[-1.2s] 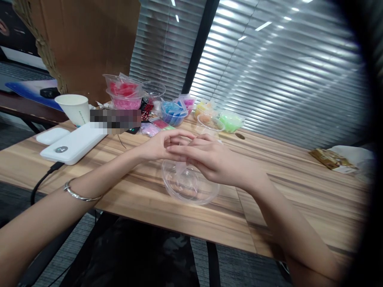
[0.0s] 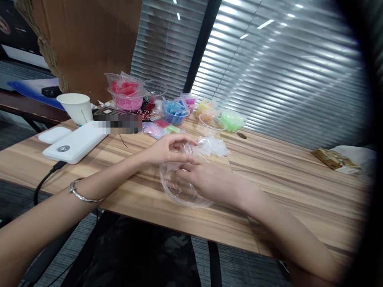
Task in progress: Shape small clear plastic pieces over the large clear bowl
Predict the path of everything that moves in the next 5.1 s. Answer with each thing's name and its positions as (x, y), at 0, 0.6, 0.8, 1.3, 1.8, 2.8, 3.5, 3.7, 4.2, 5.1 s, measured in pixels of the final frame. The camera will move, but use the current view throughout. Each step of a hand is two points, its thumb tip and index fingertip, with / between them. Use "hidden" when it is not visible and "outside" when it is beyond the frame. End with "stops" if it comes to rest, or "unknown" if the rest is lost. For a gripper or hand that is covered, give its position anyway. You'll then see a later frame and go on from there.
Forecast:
small clear plastic bag: (187, 150) (187, 150) (187, 150) (187, 149) (187, 149) (188, 148) (189, 150) (190, 150) (190, 151) (190, 157)
right hand: (186, 180)/(181, 183) (190, 194)/(186, 200) (188, 196)/(178, 191) (185, 197)/(177, 198) (185, 196)/(187, 202) (186, 186)/(186, 196) (190, 184)/(188, 193) (192, 184)/(192, 193) (206, 158)/(197, 158) (205, 150)/(193, 151)

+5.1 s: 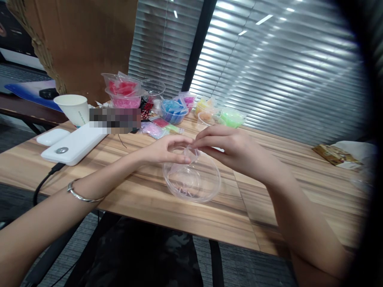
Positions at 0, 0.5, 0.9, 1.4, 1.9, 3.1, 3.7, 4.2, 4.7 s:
small clear plastic bag: (189, 155) (189, 156) (188, 156) (186, 150) (188, 147) (186, 144) (187, 145) (188, 146) (189, 149)
left hand: (190, 164)/(201, 148) (190, 164)/(201, 148) (190, 162)/(201, 148) (191, 148)/(199, 141) (190, 148)/(199, 138) (193, 146)/(197, 138) (193, 150)/(197, 141) (193, 152)/(196, 142) (193, 159)/(198, 145)
right hand: (203, 148)/(192, 150) (202, 150)/(191, 152) (198, 154)/(188, 153) (203, 152)/(183, 144) (206, 146)/(203, 147) (183, 183)/(169, 180) (197, 193)/(195, 203) unknown

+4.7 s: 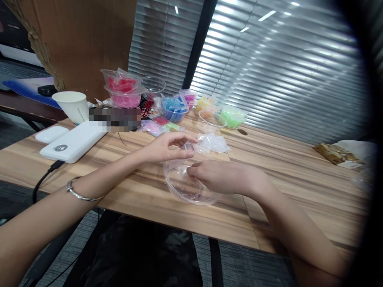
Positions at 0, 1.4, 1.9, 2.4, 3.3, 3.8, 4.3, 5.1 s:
right hand: (201, 178)/(203, 186) (202, 175)/(201, 182) (204, 149)/(195, 151) (203, 158)/(191, 162) unknown

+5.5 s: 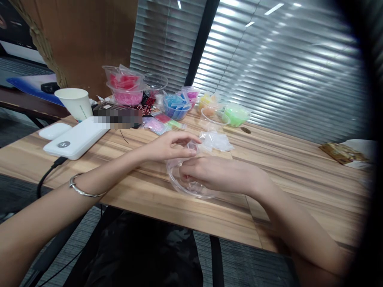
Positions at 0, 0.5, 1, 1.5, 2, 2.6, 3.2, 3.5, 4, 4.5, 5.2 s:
small clear plastic bag: (191, 147) (192, 147) (193, 149) (191, 150) (189, 153) (193, 154) (195, 155) (195, 154) (189, 147) (192, 147) (193, 146)
large clear plastic bowl: (194, 175) (196, 174) (196, 174) (196, 174) (196, 174) (196, 174) (196, 174) (196, 174) (196, 174) (196, 174) (202, 175)
left hand: (195, 155)/(202, 144) (194, 153)/(203, 140) (194, 158)/(204, 143) (195, 159)/(202, 144) (194, 157)/(201, 145) (195, 156)/(200, 148) (197, 159)/(203, 149) (197, 157)/(203, 148) (195, 149)/(197, 140) (199, 150)/(201, 143) (201, 148)/(202, 142)
right hand: (193, 177)/(195, 187) (211, 148)/(204, 153) (207, 142)/(200, 147) (204, 149)/(197, 154) (195, 149)/(189, 152) (208, 155)/(199, 153) (207, 151)/(204, 148) (210, 147)/(206, 147) (204, 161)/(196, 167) (197, 172)/(195, 174) (202, 190)/(191, 196)

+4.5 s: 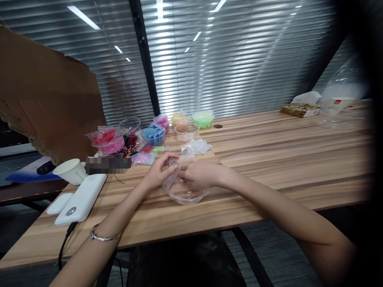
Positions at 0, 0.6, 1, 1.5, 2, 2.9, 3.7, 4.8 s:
right hand: (188, 183)/(188, 185) (194, 195)/(187, 205) unknown

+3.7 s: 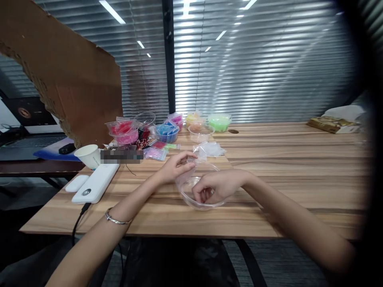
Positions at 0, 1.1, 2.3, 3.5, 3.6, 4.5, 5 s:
small clear plastic bag: (190, 163) (185, 163) (187, 164) (185, 165) (186, 165) (186, 164) (205, 160)
left hand: (195, 165)/(197, 158) (189, 164)/(191, 154) (190, 169)/(193, 158) (190, 169)/(193, 156) (190, 169)/(193, 157) (190, 166)/(192, 153) (211, 164)/(210, 154)
right hand: (207, 206)/(206, 209) (196, 158)/(195, 153) (194, 157)/(191, 153) (193, 160)/(190, 155) (193, 160)/(191, 156) (196, 159)/(189, 154) (215, 157)/(206, 154)

